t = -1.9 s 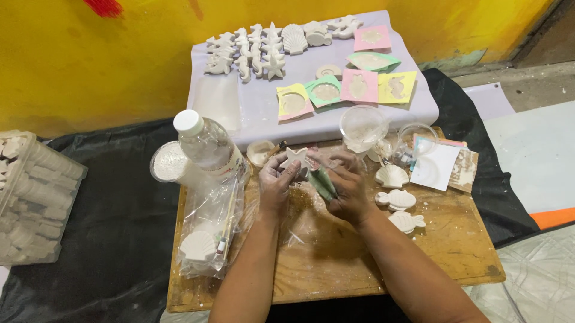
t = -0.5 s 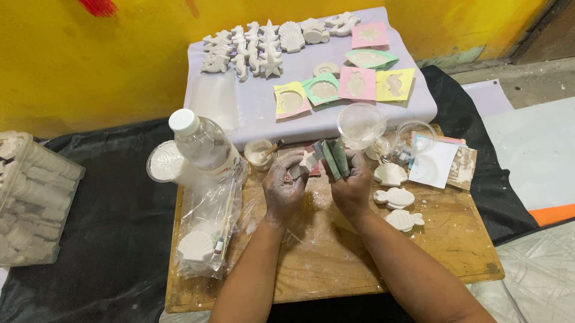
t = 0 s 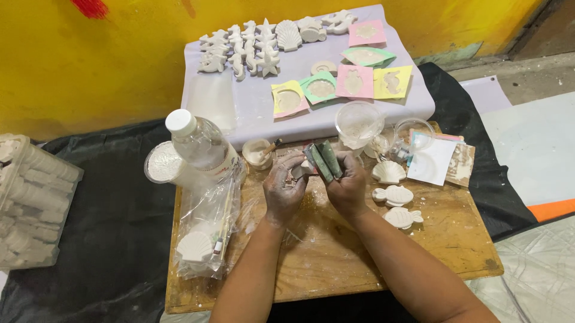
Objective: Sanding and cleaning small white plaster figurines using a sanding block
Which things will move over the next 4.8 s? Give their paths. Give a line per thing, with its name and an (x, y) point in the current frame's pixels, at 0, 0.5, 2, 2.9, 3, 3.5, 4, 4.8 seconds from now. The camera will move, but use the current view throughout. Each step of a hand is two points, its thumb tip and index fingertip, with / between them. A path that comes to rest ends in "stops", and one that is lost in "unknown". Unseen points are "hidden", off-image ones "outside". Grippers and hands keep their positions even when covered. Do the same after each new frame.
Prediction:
folded green sandpaper: (323, 161) (333, 154) (328, 158) (321, 162) (328, 156) stops
right hand: (314, 163)/(326, 162) (327, 155)/(337, 157) (318, 160)/(329, 163) (313, 165)/(323, 167) (322, 159)/(330, 163) (323, 158)/(334, 162) (319, 156)/(331, 161) (317, 158)/(328, 165)

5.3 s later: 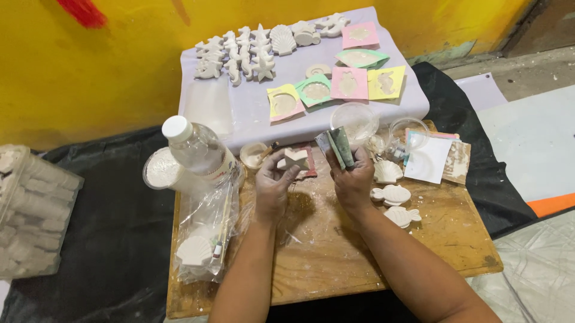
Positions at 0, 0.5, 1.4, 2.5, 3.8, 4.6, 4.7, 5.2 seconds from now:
white plaster starfish: (294, 161) (291, 162) (297, 175) (298, 177) (296, 165) (299, 169) (297, 171) (300, 167)
folded green sandpaper: (337, 148) (330, 151) (317, 166) (314, 163) (336, 149) (321, 157) (316, 160) (326, 152)
left hand: (298, 168)/(288, 153) (282, 159)/(286, 146) (292, 165)/(300, 161) (295, 164)/(302, 162) (302, 168)/(287, 156) (306, 172)/(298, 163) stops
right hand: (330, 149)/(341, 157) (318, 155)/(328, 159) (310, 171)/(318, 164) (304, 172)/(316, 166) (322, 149)/(336, 154) (310, 161)/(323, 165) (305, 168)/(319, 170) (318, 157)/(328, 162)

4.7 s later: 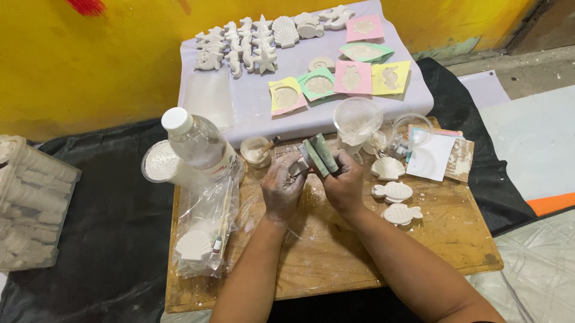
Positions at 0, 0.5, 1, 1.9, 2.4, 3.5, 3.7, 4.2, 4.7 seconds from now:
white plaster starfish: (299, 166) (302, 162) (300, 165) (291, 155) (290, 157) (290, 160) (286, 160) (287, 165) (292, 163)
folded green sandpaper: (319, 155) (329, 148) (320, 154) (336, 143) (333, 144) (330, 148) (330, 147) (322, 150) (320, 153)
left hand: (307, 168)/(299, 158) (307, 167)/(297, 159) (306, 165)/(298, 158) (286, 159)/(282, 146) (271, 152)/(293, 144) (277, 153)/(300, 145) (272, 152)/(297, 145) (282, 153)/(295, 154) (281, 153)/(290, 155)
right hand: (307, 163)/(321, 166) (321, 153)/(331, 158) (311, 159)/(322, 161) (321, 147)/(334, 155) (319, 147)/(333, 155) (319, 154)/(328, 154) (324, 156)/(338, 138) (315, 157)/(322, 159) (306, 156)/(315, 148)

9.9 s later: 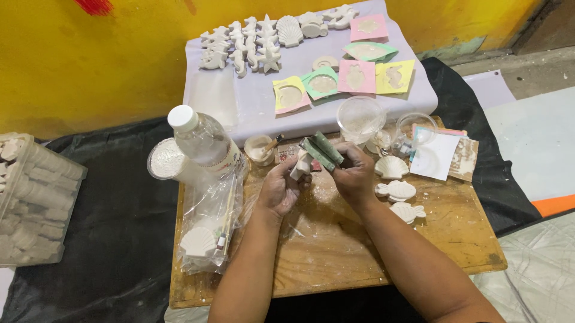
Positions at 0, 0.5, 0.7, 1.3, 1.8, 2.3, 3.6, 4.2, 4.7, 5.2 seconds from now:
white plaster starfish: (302, 165) (299, 169) (300, 171) (282, 154) (284, 151) (288, 151) (307, 160) (289, 152) (298, 150) (305, 149)
folded green sandpaper: (322, 152) (313, 159) (313, 159) (328, 162) (320, 188) (317, 195) (325, 208) (321, 190) (320, 199) (334, 197)
left hand: (297, 157)/(306, 162) (296, 161)/(302, 163) (294, 160)/(299, 163) (270, 147)/(280, 143) (281, 149)/(282, 141) (285, 149)/(284, 138) (306, 161)/(303, 147) (279, 151)/(287, 144) (298, 155)/(290, 137) (309, 163)/(297, 143)
right hand: (319, 158)/(327, 153) (311, 164)/(320, 160) (311, 166)/(319, 160) (341, 155)/(332, 154) (309, 179)/(311, 156) (307, 180)/(307, 152) (311, 188)/(317, 168) (314, 178)/(315, 149) (310, 180)/(312, 143) (319, 174)/(304, 139)

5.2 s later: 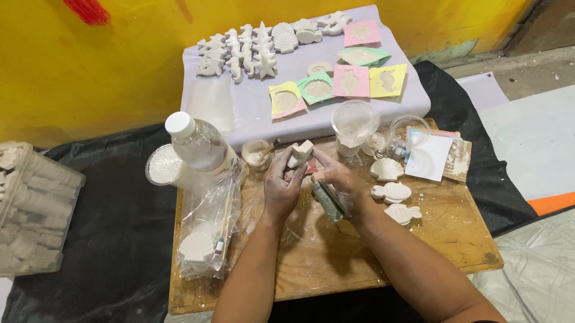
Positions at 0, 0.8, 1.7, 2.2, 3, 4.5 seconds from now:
white plaster starfish: (300, 153) (294, 151) (291, 152) (310, 167) (424, 174) (253, 76)
folded green sandpaper: (329, 200) (330, 202) (309, 197) stops
left hand: (305, 167)/(292, 147) (299, 166)/(285, 149) (290, 157)/(282, 143) (307, 170)/(299, 155) (306, 164)/(311, 156) (296, 165)/(296, 178)
right hand: (314, 178)/(299, 143) (321, 180)/(307, 145) (309, 184)/(306, 168) (309, 188)/(311, 157) (426, 194)/(433, 169) (245, 98)/(254, 87)

